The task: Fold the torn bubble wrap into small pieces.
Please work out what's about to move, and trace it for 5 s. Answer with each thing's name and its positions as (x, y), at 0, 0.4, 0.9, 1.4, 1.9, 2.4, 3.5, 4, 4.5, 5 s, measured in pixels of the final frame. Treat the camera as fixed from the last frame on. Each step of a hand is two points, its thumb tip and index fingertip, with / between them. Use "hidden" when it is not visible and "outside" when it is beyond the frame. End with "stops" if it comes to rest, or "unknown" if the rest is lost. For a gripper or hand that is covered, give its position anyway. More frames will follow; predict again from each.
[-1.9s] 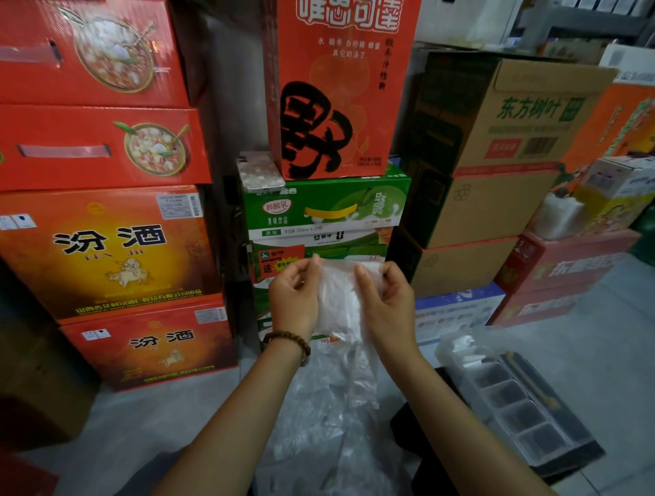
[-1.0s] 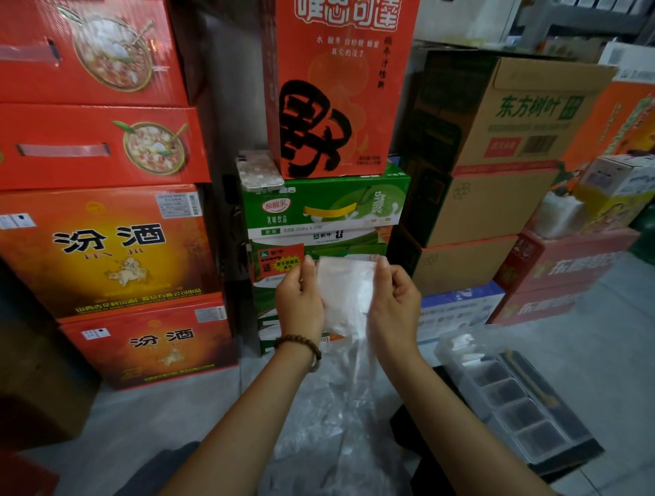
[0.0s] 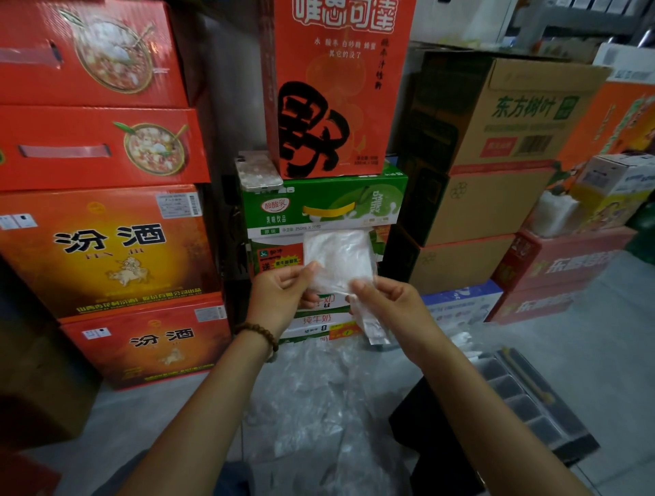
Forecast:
thin clear plastic bag: (341, 266) (366, 286) (356, 288) (341, 302) (340, 297) (343, 296) (339, 274) (347, 257) (353, 255) (331, 268)
left hand: (316, 264)/(321, 273) (352, 287)/(347, 255) (341, 279)/(342, 274) (338, 274)/(336, 283) (357, 297)/(352, 280) (356, 308)/(351, 286) (321, 254)/(321, 249) (324, 263)/(328, 275) (323, 255)/(326, 275) (331, 265)/(330, 260)
right hand: (353, 282)/(345, 288) (371, 276)/(357, 276) (363, 284)/(348, 282) (354, 297)/(357, 268) (357, 291)/(361, 294) (366, 272)/(364, 287) (365, 284)/(363, 283) (370, 267)/(367, 270) (374, 264)/(369, 273) (355, 275)/(347, 280)

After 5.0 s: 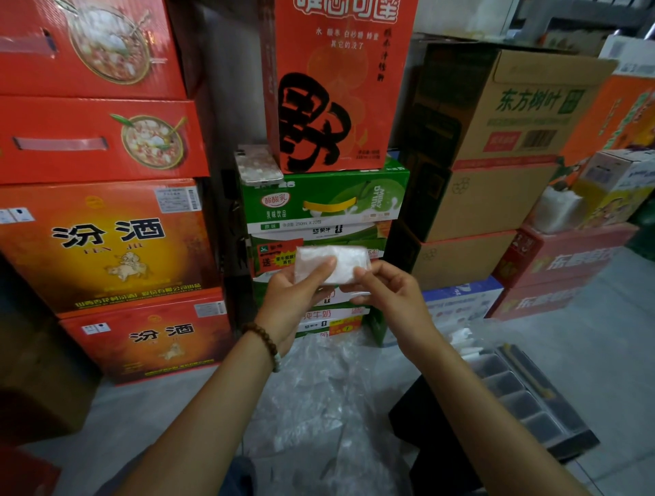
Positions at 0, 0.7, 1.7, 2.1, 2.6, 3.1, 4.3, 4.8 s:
thin clear plastic bag: (333, 264) (351, 276) (348, 275) (351, 293) (352, 278) (346, 276) (352, 272) (402, 261)
left hand: (332, 260)/(331, 256) (356, 273)/(350, 263) (328, 245)/(334, 263) (348, 273)/(355, 284) (343, 274)/(346, 276) (337, 271)/(318, 264) (346, 268)/(349, 277) (393, 257)/(396, 269)
right hand: (356, 270)/(349, 276) (374, 254)/(370, 270) (374, 252)/(357, 272) (372, 260)/(364, 286) (363, 271)/(357, 279) (361, 275)/(356, 260) (357, 275)/(349, 273) (408, 260)/(392, 261)

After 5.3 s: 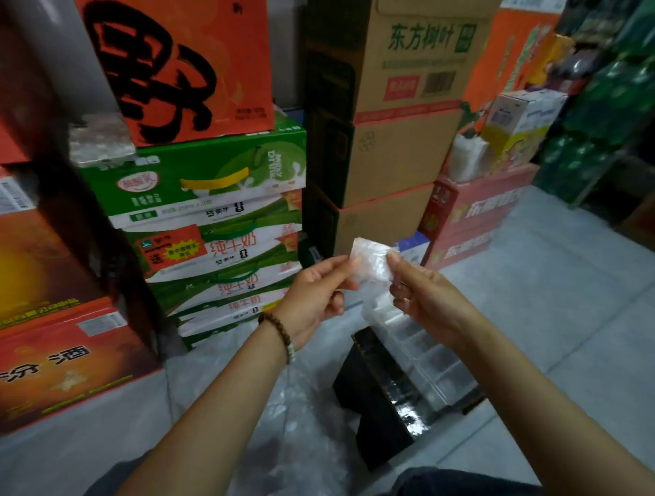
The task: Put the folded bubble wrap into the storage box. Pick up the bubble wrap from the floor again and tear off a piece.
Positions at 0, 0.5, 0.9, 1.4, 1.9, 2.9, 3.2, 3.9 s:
thin clear plastic bag: (372, 261) (407, 299) (402, 323) (406, 333) (403, 332) (403, 332) (403, 332) hidden
thin clear plastic bag: hidden hidden hidden hidden hidden (293, 404) (283, 380) (242, 319)
left hand: (356, 260)/(361, 257) (403, 298)/(400, 297) (402, 326)/(403, 317) (405, 332)/(403, 333) (362, 319)/(363, 319) (275, 355)/(268, 358) (264, 322)/(267, 333) (203, 244)/(226, 258)
right hand: (386, 253)/(382, 268) (423, 291)/(414, 294) (420, 318)/(416, 321) (415, 328)/(416, 333) (399, 313)/(398, 315) (293, 352)/(298, 355) (275, 331)/(277, 336) (273, 258)/(259, 268)

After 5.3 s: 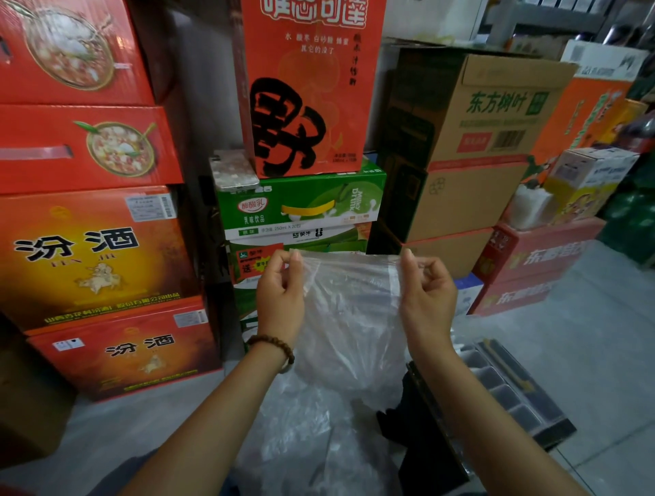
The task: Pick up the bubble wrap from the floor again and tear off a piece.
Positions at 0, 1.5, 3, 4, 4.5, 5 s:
thin clear plastic bag: (348, 317) (300, 299) (290, 278) (303, 304) (316, 324) (329, 367)
left hand: (298, 251)/(303, 274) (256, 240)/(256, 239) (245, 245)/(252, 262) (226, 255)/(241, 280) (272, 257)/(285, 269) (313, 268)/(331, 280)
right hand: (407, 251)/(406, 272) (368, 289)/(357, 295) (342, 289)/(332, 295) (378, 301)/(383, 314) (381, 297)/(377, 291) (361, 286)/(347, 289)

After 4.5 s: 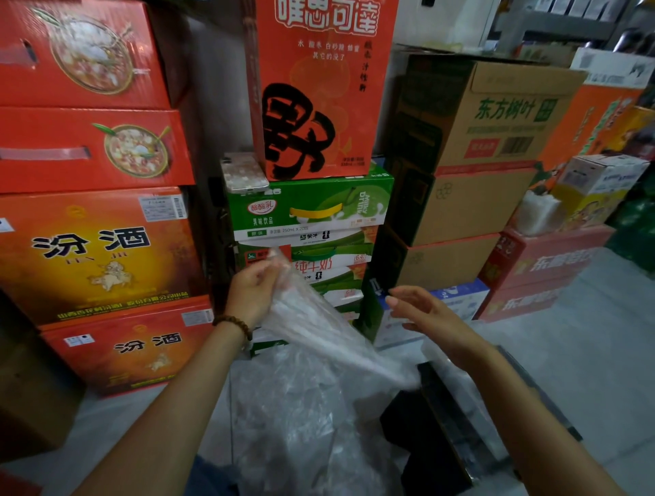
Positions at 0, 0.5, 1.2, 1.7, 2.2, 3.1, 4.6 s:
thin clear plastic bag: (322, 325) (336, 367) (345, 327) (338, 321) (358, 300) (346, 326) (375, 290)
left hand: (281, 258)/(293, 270) (321, 269)/(338, 282) (293, 251)/(306, 257) (300, 251)/(302, 264) (348, 268)/(351, 254) (327, 259)/(336, 263) (334, 275)/(341, 280)
right hand: (388, 299)/(384, 293) (368, 289)/(354, 291) (389, 262)/(383, 290) (385, 267)/(364, 271) (370, 259)/(344, 256) (365, 264)/(356, 271) (425, 245)/(410, 245)

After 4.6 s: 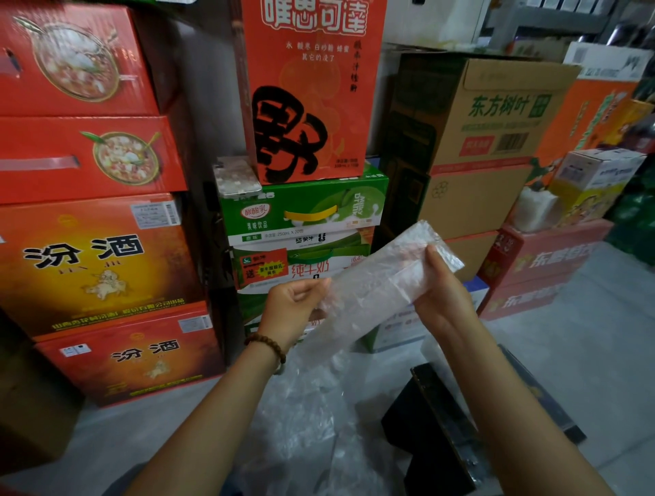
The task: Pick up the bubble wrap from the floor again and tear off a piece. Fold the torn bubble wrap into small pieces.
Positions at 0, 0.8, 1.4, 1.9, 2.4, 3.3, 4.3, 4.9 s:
thin clear plastic bag: (370, 294) (333, 304) (339, 309) (341, 318) (343, 321) (344, 314) (349, 282) (345, 269)
left hand: (328, 279)/(336, 284) (318, 270)/(321, 272) (317, 270)/(310, 251) (324, 280)/(324, 274) (322, 280)/(323, 273) (331, 268)/(321, 293) (339, 279)/(337, 276) (311, 255)/(296, 241)
right hand: (420, 246)/(405, 246) (355, 278)/(351, 282) (369, 271)/(379, 264) (360, 288)/(359, 278) (362, 283)/(359, 275) (355, 260)/(350, 278) (364, 255)/(364, 276) (353, 275)/(348, 275)

